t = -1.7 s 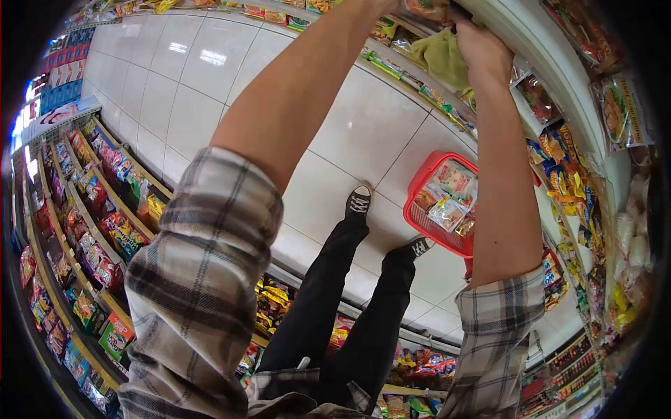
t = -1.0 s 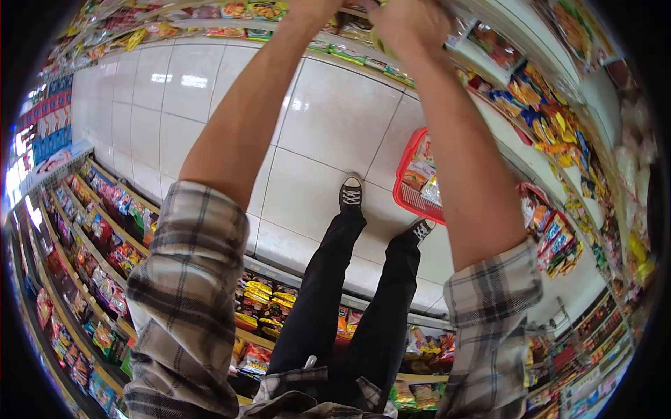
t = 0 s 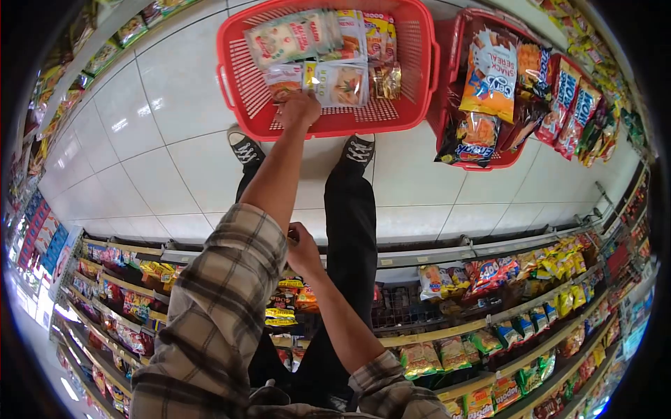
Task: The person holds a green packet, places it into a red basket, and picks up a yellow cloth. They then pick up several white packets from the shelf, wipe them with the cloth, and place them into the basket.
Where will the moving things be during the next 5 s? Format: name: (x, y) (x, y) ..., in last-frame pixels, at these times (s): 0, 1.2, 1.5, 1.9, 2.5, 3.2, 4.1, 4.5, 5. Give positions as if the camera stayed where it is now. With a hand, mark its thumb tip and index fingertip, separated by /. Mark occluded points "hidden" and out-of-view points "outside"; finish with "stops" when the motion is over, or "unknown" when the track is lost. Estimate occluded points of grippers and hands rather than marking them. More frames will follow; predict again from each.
yellow and black cloth: hidden (392, 357) outside hidden hidden hidden hidden hidden hidden
bunch of white Opor seasoning packets: (338, 84) (355, 357) hidden hidden hidden hidden hidden hidden hidden
left hand: (313, 91)/(297, 94) (290, 347)/(242, 275) unknown
right hand: (276, 236)/(285, 232) (433, 364)/(441, 301) unknown

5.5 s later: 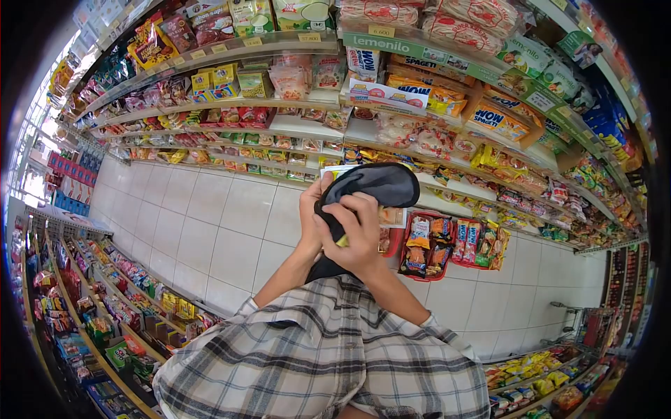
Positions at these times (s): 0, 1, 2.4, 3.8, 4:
yellow and black cloth: (365, 194) (362, 207) (255, 179) (333, 190) (295, 192)
bunch of white Opor seasoning packets: (351, 194) (313, 166) hidden (267, 155) (257, 151)
left hand: (324, 179)/(342, 183) (271, 154)/(288, 156) unknown
right hand: (326, 218)/(334, 205) (370, 193)/(367, 172) (229, 216)/(238, 200) (344, 158)/(337, 147) (307, 170)/(316, 152)

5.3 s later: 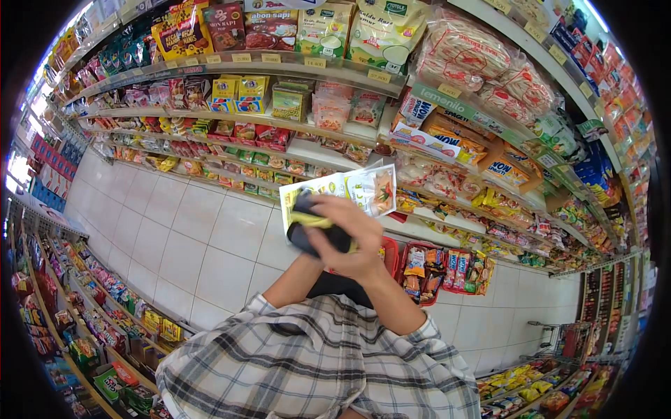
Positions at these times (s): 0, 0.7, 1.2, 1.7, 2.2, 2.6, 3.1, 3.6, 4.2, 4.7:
yellow and black cloth: (313, 223) (374, 248) (406, 261) (385, 235) (339, 186) (288, 228) (362, 196) (412, 225) (405, 217) (390, 268)
bunch of white Opor seasoning packets: (346, 196) (345, 205) (330, 189) (337, 180) (341, 185) (358, 199) (328, 216) (358, 227) (401, 255) (344, 245)
left hand: (328, 190)/(347, 181) (318, 197)/(335, 186) (297, 184)/(315, 173) (338, 177)/(359, 170) (349, 178)/(359, 165) (340, 195)/(350, 182) (342, 196)/(352, 185) (362, 210)/(385, 203) (369, 249)/(383, 234) (331, 224)/(325, 223)
right hand: (311, 229)/(316, 209) (386, 180)/(380, 175) (420, 246)/(408, 204) (410, 230)/(415, 202) (331, 195)/(338, 174) (299, 224)/(295, 207) (389, 191)/(393, 181) (404, 227)/(423, 204) (432, 232)/(409, 224) (394, 250)/(387, 251)

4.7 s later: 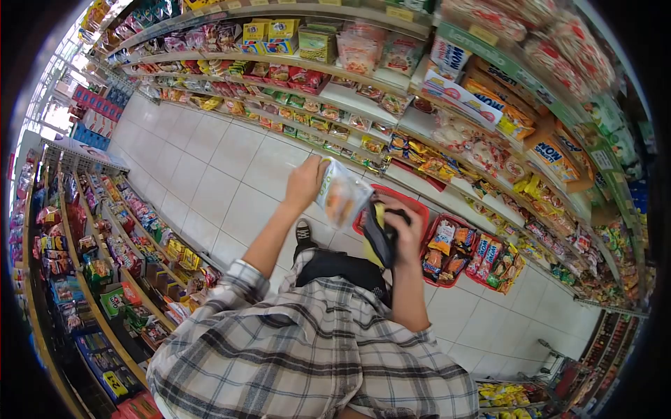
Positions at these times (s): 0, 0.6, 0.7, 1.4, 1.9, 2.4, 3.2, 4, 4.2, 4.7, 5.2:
yellow and black cloth: (380, 230) (298, 182) (299, 187) (329, 188) (366, 143) (370, 143) hidden hidden (369, 244) (373, 249) (317, 251)
bunch of white Opor seasoning packets: (342, 194) (286, 153) (294, 161) (333, 167) (358, 123) (356, 123) hidden hidden hidden hidden hidden
bunch of white Ayam Goreng seasoning packets: hidden hidden hidden (399, 214) (399, 214) (399, 214) (399, 214) (403, 218) (398, 228) (379, 228) (336, 224)
left hand: (331, 168)/(325, 167) (303, 137)/(306, 133) (314, 144)/(314, 140) (325, 166)/(324, 163) (346, 125)/(348, 118) (348, 120)/(345, 106) (390, 221)/(388, 221) (398, 220)/(397, 222) (392, 229)/(391, 229) (372, 227)/(380, 216) (310, 225)/(316, 207)
right hand: (389, 210)/(382, 210) (296, 156)/(302, 155) (303, 163)/(306, 162) (337, 175)/(338, 176) (367, 128)/(372, 128) (367, 130)/(377, 127) (344, 241)/(344, 243) (359, 241)/(357, 241) (376, 246)/(378, 247) (379, 239)/(386, 236) (334, 230)/(348, 219)

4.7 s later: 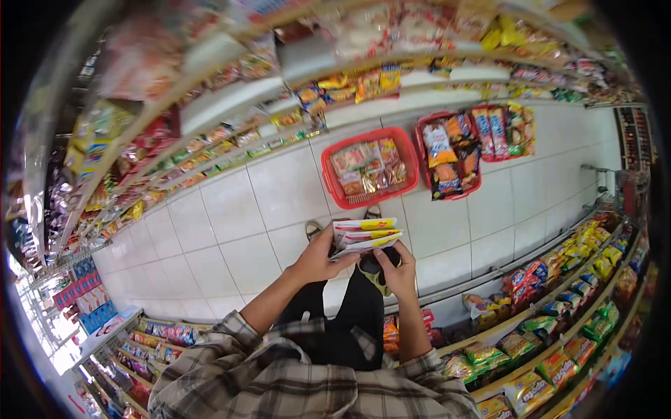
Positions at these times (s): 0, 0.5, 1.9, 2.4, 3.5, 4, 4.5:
yellow and black cloth: (377, 268) (306, 409) outside outside (213, 404) outside hidden
bunch of white Ayam Goreng seasoning packets: (365, 237) (293, 391) (249, 398) (220, 365) (127, 313) (120, 319) (124, 327)
left hand: (355, 252)/(353, 228) outside (213, 389)/(241, 389) (163, 362)/(197, 361) (91, 341)/(91, 313) (80, 339)/(74, 312) (81, 332)/(69, 311)
right hand: (376, 251)/(380, 237) (299, 395)/(301, 380) (252, 414)/(238, 395) outside (202, 406)/(179, 368) outside/(145, 392) unknown

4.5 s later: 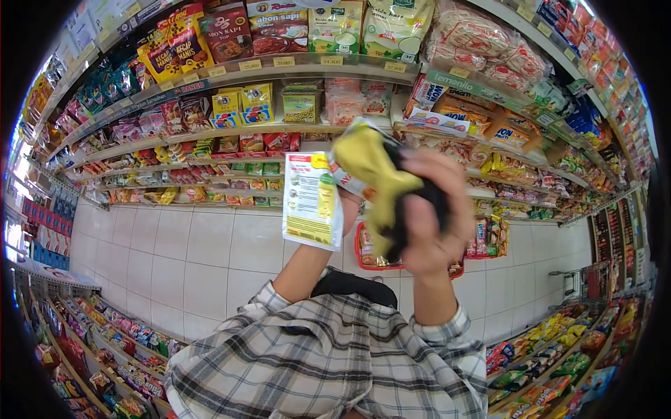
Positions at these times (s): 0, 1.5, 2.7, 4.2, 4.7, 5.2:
yellow and black cloth: (386, 189) (377, 224) (352, 136) (338, 164) (359, 255) (347, 232)
bunch of white Ayam Goreng seasoning packets: (319, 197) (339, 182) (340, 187) (358, 203) (329, 214) (341, 208)
left hand: (318, 164)/(340, 149) (307, 166)/(326, 151) (327, 157)/(344, 142) (339, 183)/(341, 175) (316, 199)/(317, 199) (332, 191)/(337, 198)
right hand: (391, 202)/(399, 167) (377, 213)/(381, 206) (320, 165)/(323, 142) (362, 190)/(350, 182) (354, 238)/(357, 225) (345, 217)/(346, 216)

